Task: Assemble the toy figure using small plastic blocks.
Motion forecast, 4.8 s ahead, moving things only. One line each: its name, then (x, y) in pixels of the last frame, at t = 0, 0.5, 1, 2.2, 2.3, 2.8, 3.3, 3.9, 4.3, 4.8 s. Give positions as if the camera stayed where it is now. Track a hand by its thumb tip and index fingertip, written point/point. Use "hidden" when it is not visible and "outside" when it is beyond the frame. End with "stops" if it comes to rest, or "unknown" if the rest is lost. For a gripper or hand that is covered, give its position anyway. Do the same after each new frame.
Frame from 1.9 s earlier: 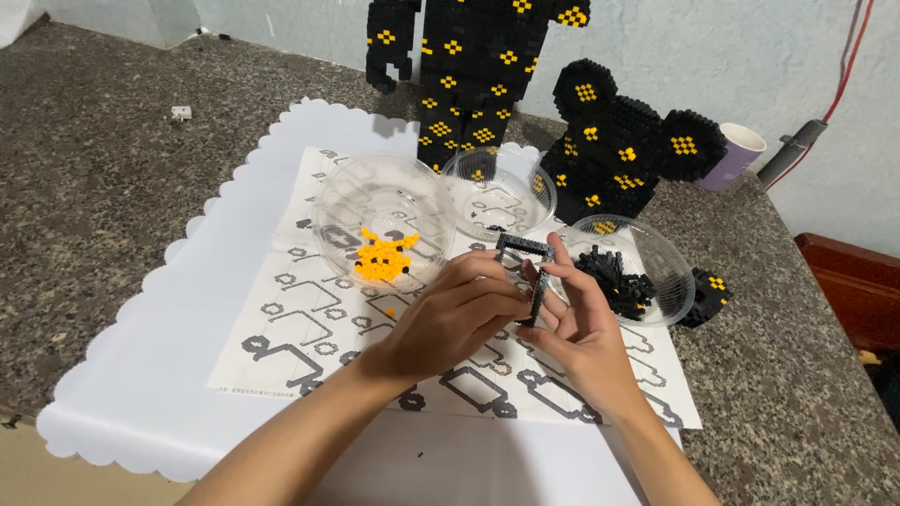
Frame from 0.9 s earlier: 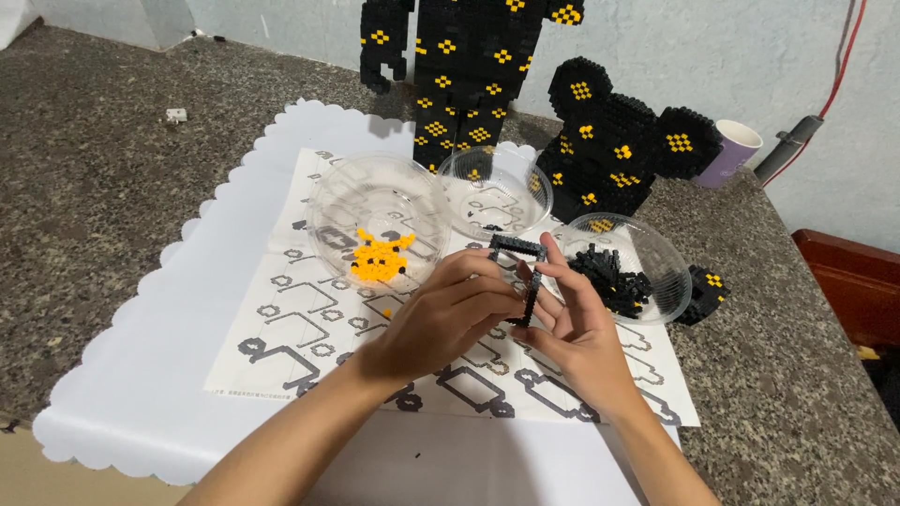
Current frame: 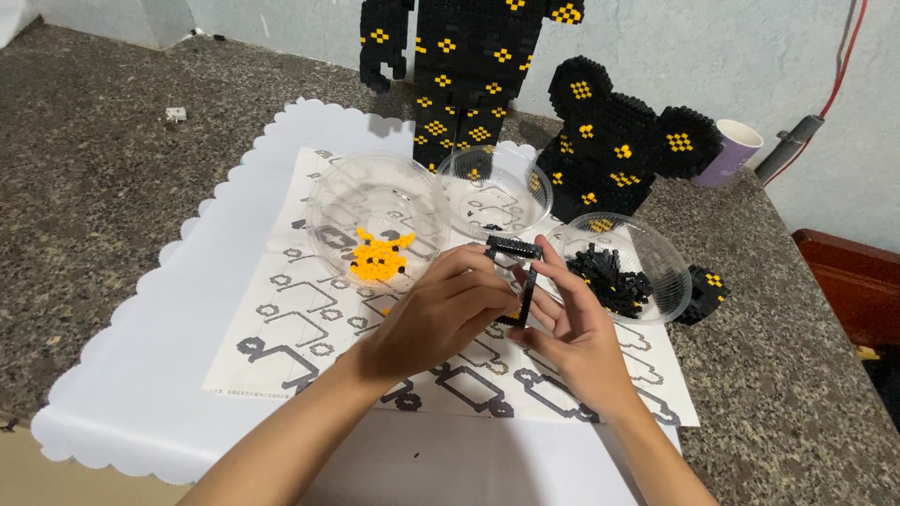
black block frame with yellow strip: (512, 281) (512, 282) (511, 283) (501, 295) (501, 300) (493, 307) stops
small white plastic tool: hidden hidden hidden hidden hidden hidden (474, 287) (521, 316) (528, 321) (450, 285)
left hand: (513, 308)/(517, 308) (516, 312)/(516, 311) (514, 312)/(515, 310) (502, 304)/(501, 290) (470, 292)/(470, 283) (424, 319)/(415, 306) (439, 299)/(452, 280) (486, 324)/(496, 313) (481, 331)/(497, 322) (422, 291)/(431, 274)
right hand: (508, 339)/(528, 267) (508, 339)/(528, 267) (507, 339)/(526, 268) (505, 345)/(523, 274) (504, 346)/(522, 276) (508, 358)/(530, 300) (517, 338)/(517, 303) stops

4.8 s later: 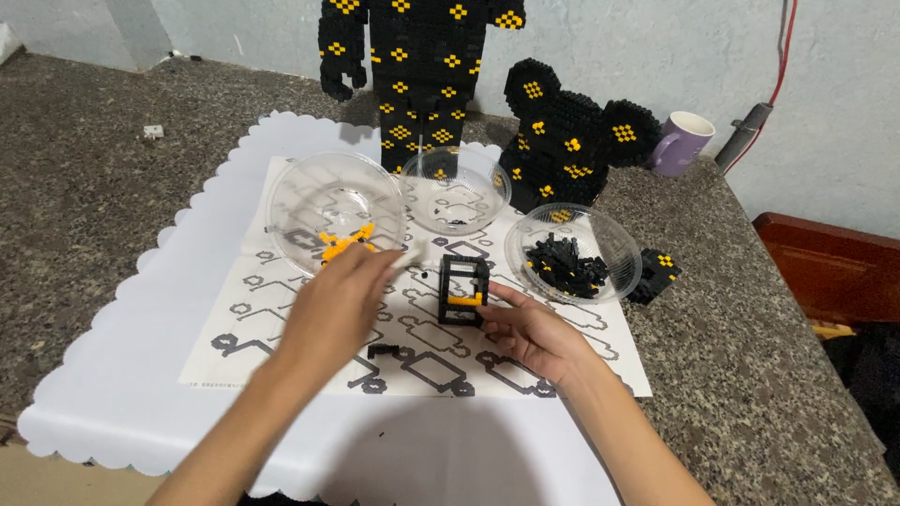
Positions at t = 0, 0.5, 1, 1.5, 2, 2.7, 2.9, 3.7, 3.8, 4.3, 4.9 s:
black block frame with yellow strip: (463, 290) (465, 292) (467, 295) (467, 293) (471, 286) (474, 264) stops
small white plastic tool: (405, 260) (382, 329) (382, 329) hidden hidden hidden hidden hidden hidden hidden hidden
left hand: (390, 274)/(398, 259) (368, 271)/(373, 266) (364, 262)/(371, 257) (460, 254)/(466, 254) (471, 290)/(471, 287) stops
right hand: (486, 316)/(481, 287) (487, 319)/(483, 291) (485, 318)/(484, 292) (486, 316)/(483, 288) (488, 311)/(479, 282) (494, 304)/(494, 262) stops

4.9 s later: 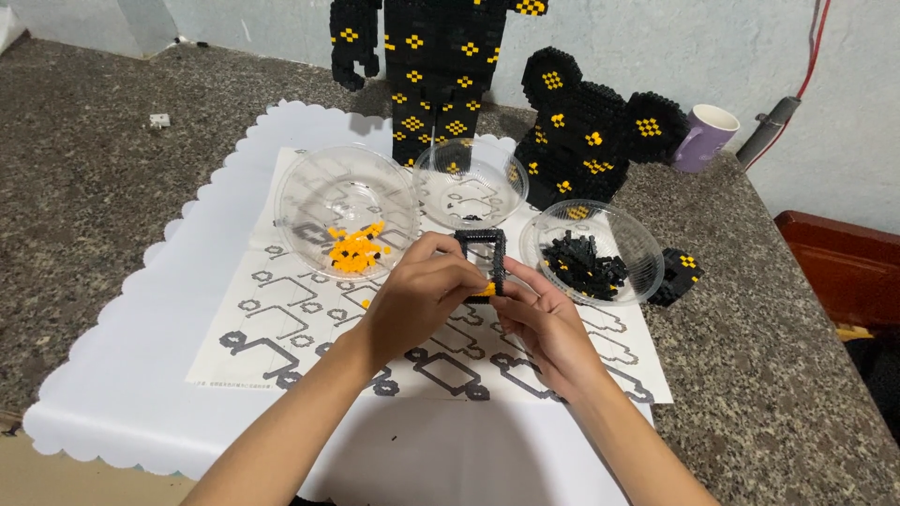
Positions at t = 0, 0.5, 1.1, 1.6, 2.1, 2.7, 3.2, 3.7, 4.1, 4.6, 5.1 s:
black block frame with yellow strip: (481, 264) (479, 270) (489, 269) (477, 286) (477, 287) (476, 287) (476, 286) (477, 286) (473, 276) (465, 272) (463, 271)
left hand: (481, 284)/(483, 288) (483, 288)/(484, 290) (417, 320)/(426, 304) (477, 278)/(481, 264) (482, 283)/(473, 288) (475, 276)/(471, 281) (475, 284)/(469, 283) (476, 272)/(471, 276) (424, 270)/(426, 284) (471, 281)/(467, 277) (470, 284)/(466, 277)
right hand: (500, 306)/(504, 262) (498, 306)/(500, 265) (514, 297)/(507, 274) (501, 306)/(491, 286) (501, 311)/(491, 289) (501, 311)/(491, 289) (499, 308)/(490, 287) (499, 308)/(490, 287) (498, 309)/(491, 282) (482, 309)/(483, 271) (483, 307)/(485, 272)

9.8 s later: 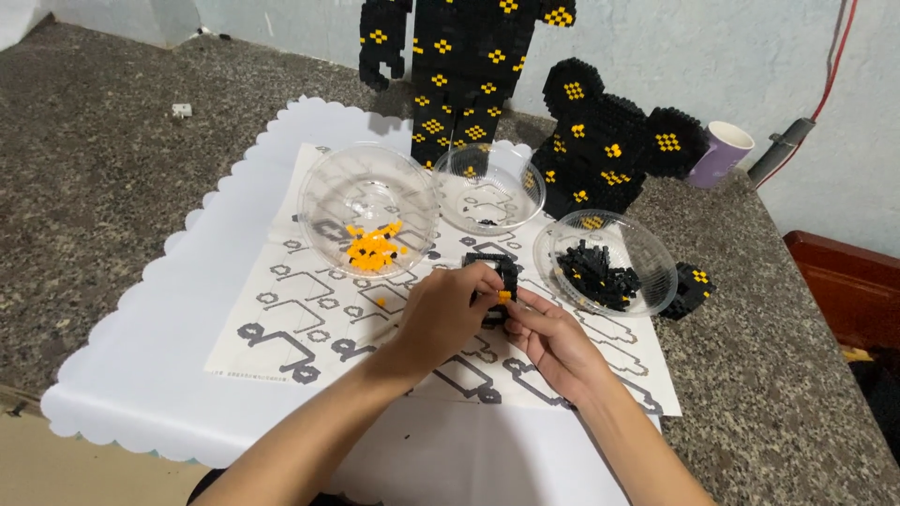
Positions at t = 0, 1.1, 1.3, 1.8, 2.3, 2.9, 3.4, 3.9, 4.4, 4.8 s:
black block frame with yellow strip: (491, 288) (489, 289) (493, 288) (493, 289) (495, 286) (498, 287) (495, 288) (503, 274) (505, 270) (506, 267)
small yellow block: hidden hidden hidden hidden hidden hidden (405, 231) (453, 260) (512, 294) (514, 292)
left hand: (491, 293)/(496, 291) (435, 252)/(437, 251) (381, 241)/(392, 232) (383, 270)/(394, 257) (376, 269)/(388, 260) (372, 267)/(388, 256) (405, 221)/(412, 220) (508, 291)/(517, 290) (508, 290)/(506, 292) (509, 291)/(498, 301)
right hand: (512, 307)/(505, 291) (513, 316)/(508, 294) (516, 315)/(508, 294) (518, 313)/(510, 294) (520, 312)/(507, 294) (531, 299)/(520, 295) (533, 298)/(522, 296) (524, 303)/(509, 281) (526, 301)/(515, 275) (528, 299)/(516, 273)

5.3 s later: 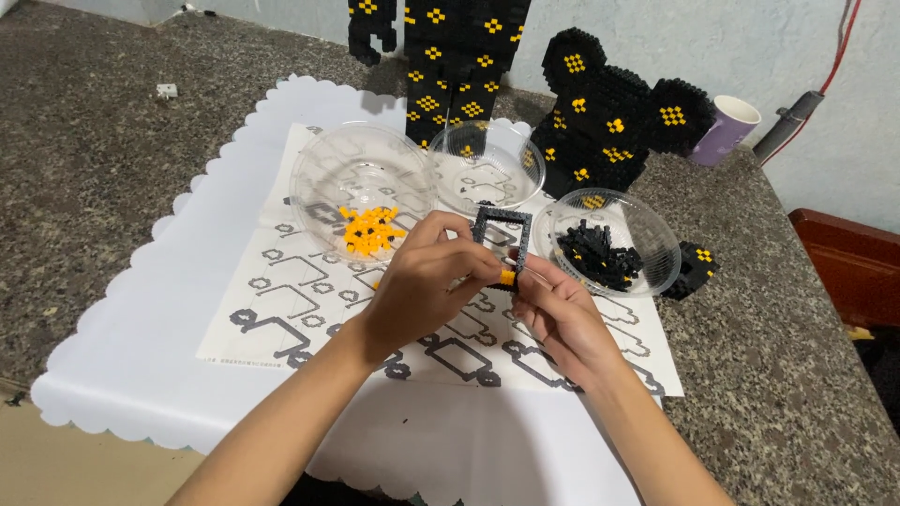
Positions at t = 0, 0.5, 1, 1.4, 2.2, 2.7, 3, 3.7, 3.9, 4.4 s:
black block frame with yellow strip: (501, 249) (498, 250) (497, 250) (495, 253) (499, 265) (497, 266) (496, 267) (498, 272) (503, 272) (509, 265)
left hand: (499, 270)/(489, 281) (498, 272)/(487, 284) (495, 272)/(486, 284) (496, 277)/(489, 287) (494, 294)/(507, 271) (494, 293)/(505, 273) (492, 292)/(502, 272) (491, 287)/(499, 257) (495, 289)/(500, 261) (491, 251)/(489, 238)
right hand: (525, 283)/(513, 256) (524, 284)/(512, 257) (521, 288)/(515, 259) (520, 289)/(511, 260) (528, 280)/(516, 273) (528, 277)/(518, 273) (526, 279)/(518, 275) (527, 275)/(524, 285) (531, 272)/(532, 286) (535, 266)/(542, 284)

